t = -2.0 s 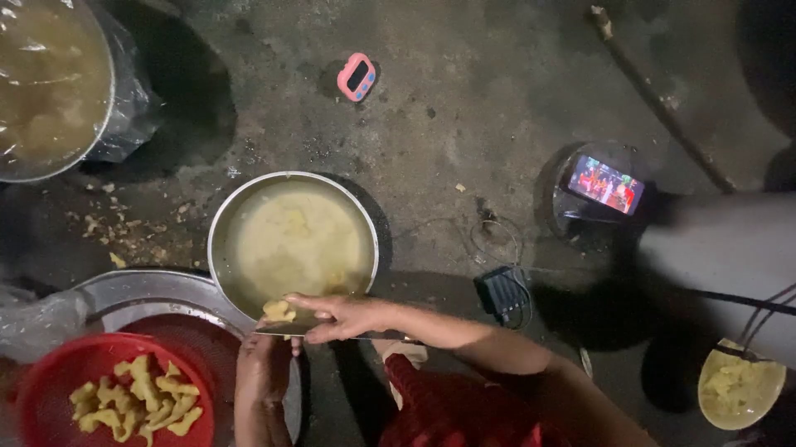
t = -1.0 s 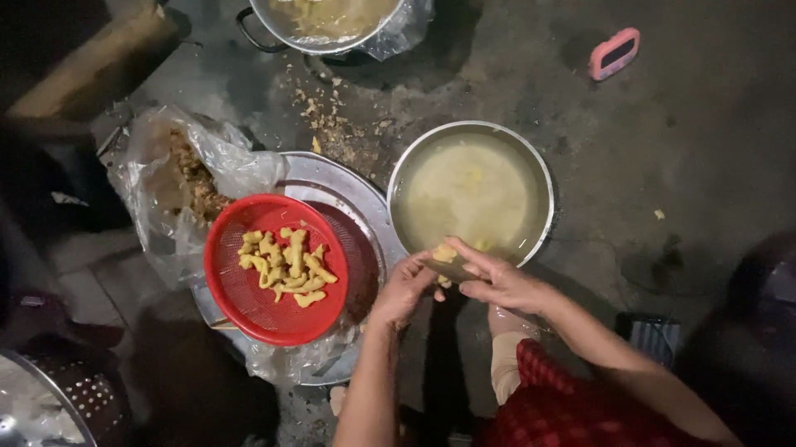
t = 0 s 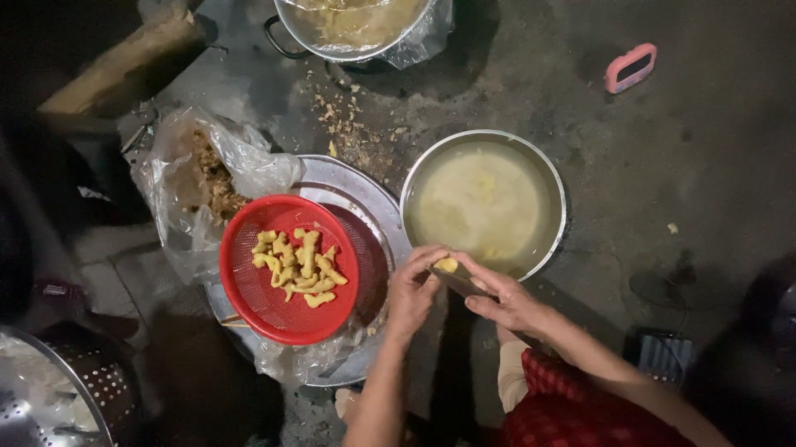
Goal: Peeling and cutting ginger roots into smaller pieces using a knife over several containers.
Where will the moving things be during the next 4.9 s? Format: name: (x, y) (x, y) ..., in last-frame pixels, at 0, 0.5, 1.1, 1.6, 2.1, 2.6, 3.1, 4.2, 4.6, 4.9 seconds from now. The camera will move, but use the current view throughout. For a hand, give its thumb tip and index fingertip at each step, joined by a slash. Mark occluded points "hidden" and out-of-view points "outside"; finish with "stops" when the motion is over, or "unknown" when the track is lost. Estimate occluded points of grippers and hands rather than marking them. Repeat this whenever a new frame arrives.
kitchen knife: (504, 313) (505, 314) (521, 320) (522, 317) (552, 297) (534, 303) (537, 315) (521, 308) (520, 313) (544, 295)
peeled ginger piece: (445, 266) (445, 261) (447, 266) (452, 258) (453, 232) (460, 239) (461, 255) (467, 261) (453, 271) (461, 277)
left hand: (446, 268)/(447, 249) (446, 275)/(438, 241) (450, 287)/(432, 237) (453, 278)/(449, 241) (459, 243)/(447, 218) (453, 243)/(455, 226) (452, 266)/(458, 235) (471, 271)/(467, 269) (459, 276)/(460, 266) (454, 287)/(459, 270)
right hand: (466, 301)/(461, 255) (464, 306)/(458, 256) (492, 306)/(472, 259) (496, 302)/(480, 259) (514, 253)/(509, 221) (489, 265)/(485, 234) (508, 288)/(487, 253) (493, 288)/(473, 245) (488, 298)/(478, 231) (517, 265)/(486, 240)

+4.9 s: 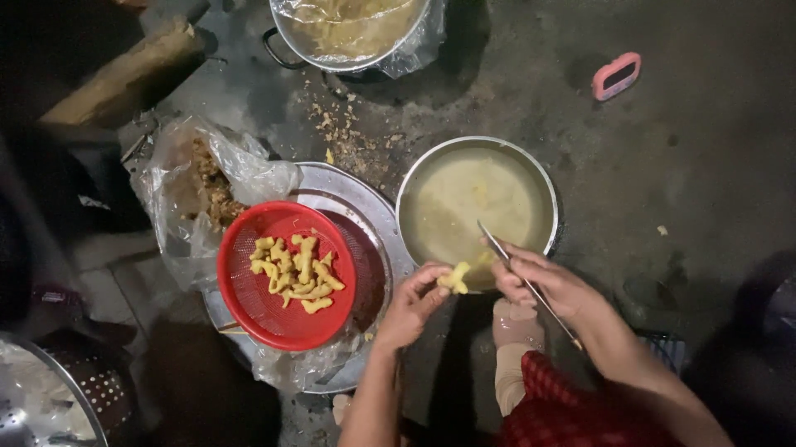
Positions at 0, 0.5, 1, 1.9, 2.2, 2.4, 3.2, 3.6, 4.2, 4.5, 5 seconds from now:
kitchen knife: (537, 294) (517, 322) (538, 302) (503, 304) (518, 288) (513, 270) (507, 306) (525, 297) (509, 314) (533, 312) (533, 304)
peeled ginger piece: (455, 278) (456, 270) (450, 270) (446, 286) (455, 280) (453, 276) (452, 261) (453, 262) (451, 272) (441, 275) (445, 288)
left hand: (449, 288)/(453, 271) (463, 286)/(466, 261) (461, 287)/(459, 269) (444, 274)/(456, 283) (450, 274)/(463, 275) (445, 273)/(459, 258) (462, 277)/(451, 251) (449, 271)/(443, 250) (444, 281)/(452, 270) (435, 268)/(447, 262) (442, 272)/(450, 282)
right hand: (510, 265)/(480, 242) (484, 303)/(470, 253) (509, 275)/(481, 242) (471, 292)/(460, 256) (487, 259)/(481, 221) (481, 234)/(484, 219) (472, 276)/(459, 245) (488, 265)/(476, 234) (470, 297)/(457, 262) (488, 282)/(476, 239) (491, 272)/(470, 241)

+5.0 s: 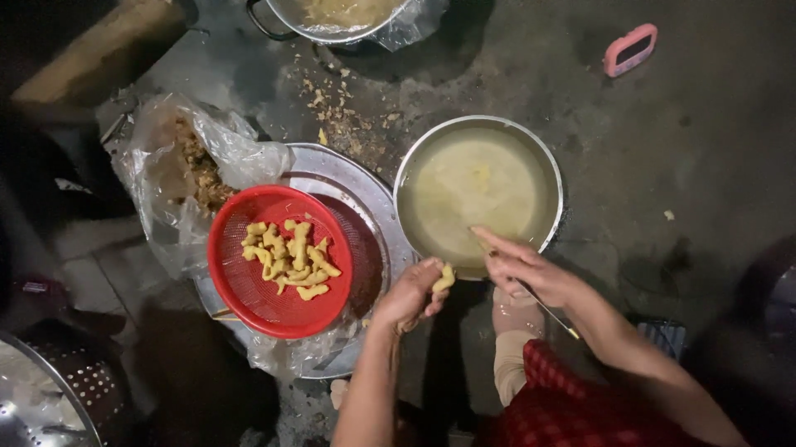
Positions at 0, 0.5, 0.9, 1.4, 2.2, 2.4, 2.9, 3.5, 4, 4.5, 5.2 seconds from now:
kitchen knife: (535, 296) (509, 314) (505, 314) (514, 316) (524, 237) (541, 246) (540, 260) (546, 276) (520, 296) (520, 280) (525, 261)
peeled ginger piece: hidden hidden hidden hidden hidden hidden hidden (477, 225) (465, 243) (444, 235) (419, 239)
left hand: (441, 262)/(449, 272) (441, 265)/(458, 262) (446, 279)/(450, 268) (449, 275)/(453, 268) (322, 242)/(307, 250) (449, 217)/(449, 209) (459, 214)/(463, 196) (471, 231)/(464, 222) (455, 245)/(456, 236) (436, 241)/(436, 231) (413, 252)/(403, 231)
right hand: (492, 262)/(470, 229) (473, 297)/(458, 241) (470, 299)/(457, 246) (478, 288)/(461, 245) (489, 191)/(488, 202) (509, 197)/(511, 221) (514, 212)/(506, 200) (510, 232)/(506, 202) (476, 263)/(470, 227) (492, 244)/(478, 212) (500, 222)/(484, 197)

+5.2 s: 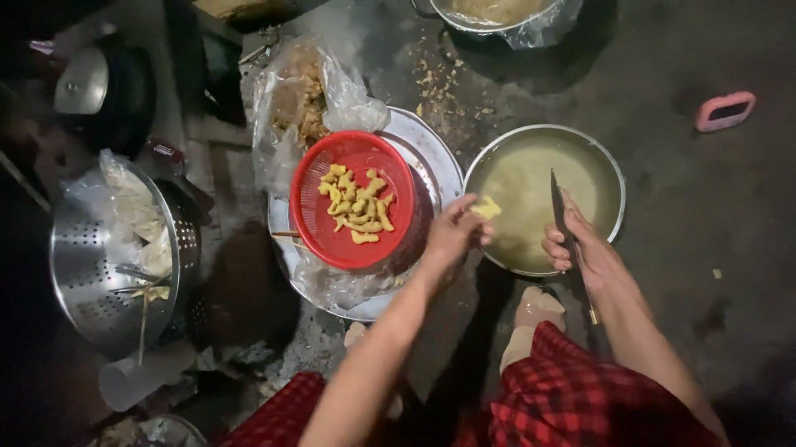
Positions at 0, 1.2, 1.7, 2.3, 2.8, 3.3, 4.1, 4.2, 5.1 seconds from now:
kitchen knife: (576, 255) (593, 273) (584, 295) (548, 285) (533, 271) (532, 268) (532, 272) (533, 270) (567, 268)
peeled ginger piece: (485, 209) (470, 254) (524, 231) (496, 231) (493, 242) (492, 245) (499, 234) (499, 235) (500, 226)
left hand: (477, 217)/(472, 199) (457, 254)/(465, 237) (515, 231)/(520, 227) (493, 245)/(489, 221) (491, 237)/(502, 231) (491, 238)/(496, 239) (498, 233)/(494, 221) (498, 236)/(495, 221) (494, 228)/(502, 219)
right hand: (566, 212)/(557, 189) (573, 225)/(576, 194) (558, 248)/(563, 213) (519, 251)/(512, 218) (508, 248)/(503, 211) (514, 254)/(510, 222) (514, 251)/(511, 216) (512, 249)/(509, 216) (549, 233)/(543, 201)

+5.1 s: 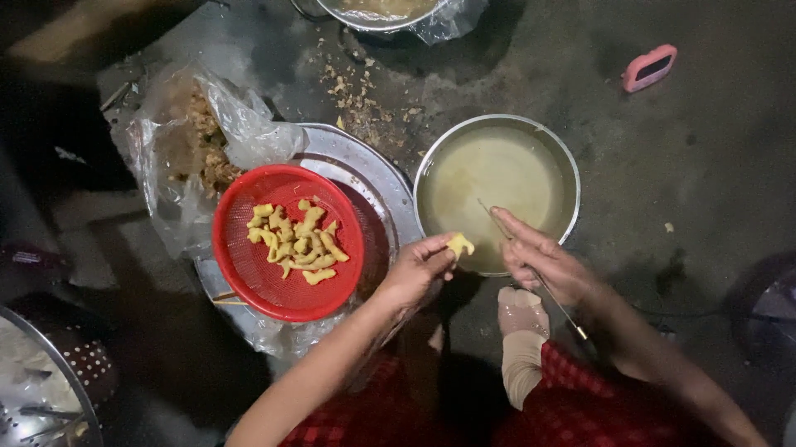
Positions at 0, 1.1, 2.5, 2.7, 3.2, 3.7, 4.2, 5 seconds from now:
kitchen knife: (541, 279) (513, 290) (542, 281) (527, 292) (545, 276) (533, 292) (511, 298) (510, 306)
peeled ginger piece: (460, 246) (462, 248) (456, 245) (455, 242) (457, 247) (452, 245) (456, 248) (468, 268)
right hand: (514, 246)/(498, 210) (482, 268)/(467, 232) (518, 250)/(494, 219) (498, 264)/(476, 221) (517, 237)/(489, 243) (505, 268)/(469, 249) (494, 291)/(471, 240) (486, 314)/(464, 239)

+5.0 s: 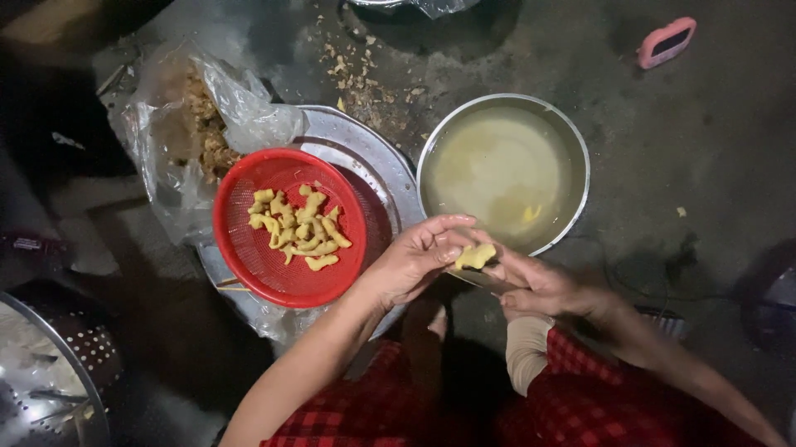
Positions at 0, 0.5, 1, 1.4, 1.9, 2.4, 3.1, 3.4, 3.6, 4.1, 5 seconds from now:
kitchen knife: (516, 294) (546, 258) (511, 284) (558, 270) (540, 288) (531, 260) (556, 259) (554, 255) (555, 262) (533, 280) (555, 268)
peeled ginger piece: (474, 256) (462, 235) (469, 236) (467, 246) (466, 251) (468, 235) (475, 221) (470, 227) stops
left hand: (462, 248)/(475, 216) (451, 236)/(458, 218) (464, 247)/(470, 225) (464, 256)/(467, 236) (462, 262)/(468, 241) (461, 245)/(472, 234) (471, 228)/(474, 216) (467, 235)/(470, 222) (455, 230)/(468, 216) (466, 241)/(476, 243) (469, 236)/(476, 225)
right hand: (491, 302)/(470, 226) (527, 248)/(528, 202) (482, 287)/(480, 216) (530, 238)/(510, 199) (513, 267)/(479, 235) (509, 239)/(474, 219) (513, 215)/(503, 194) (521, 192)/(500, 218) (520, 223)/(500, 186) (496, 248)/(476, 215) (525, 236)/(500, 205)

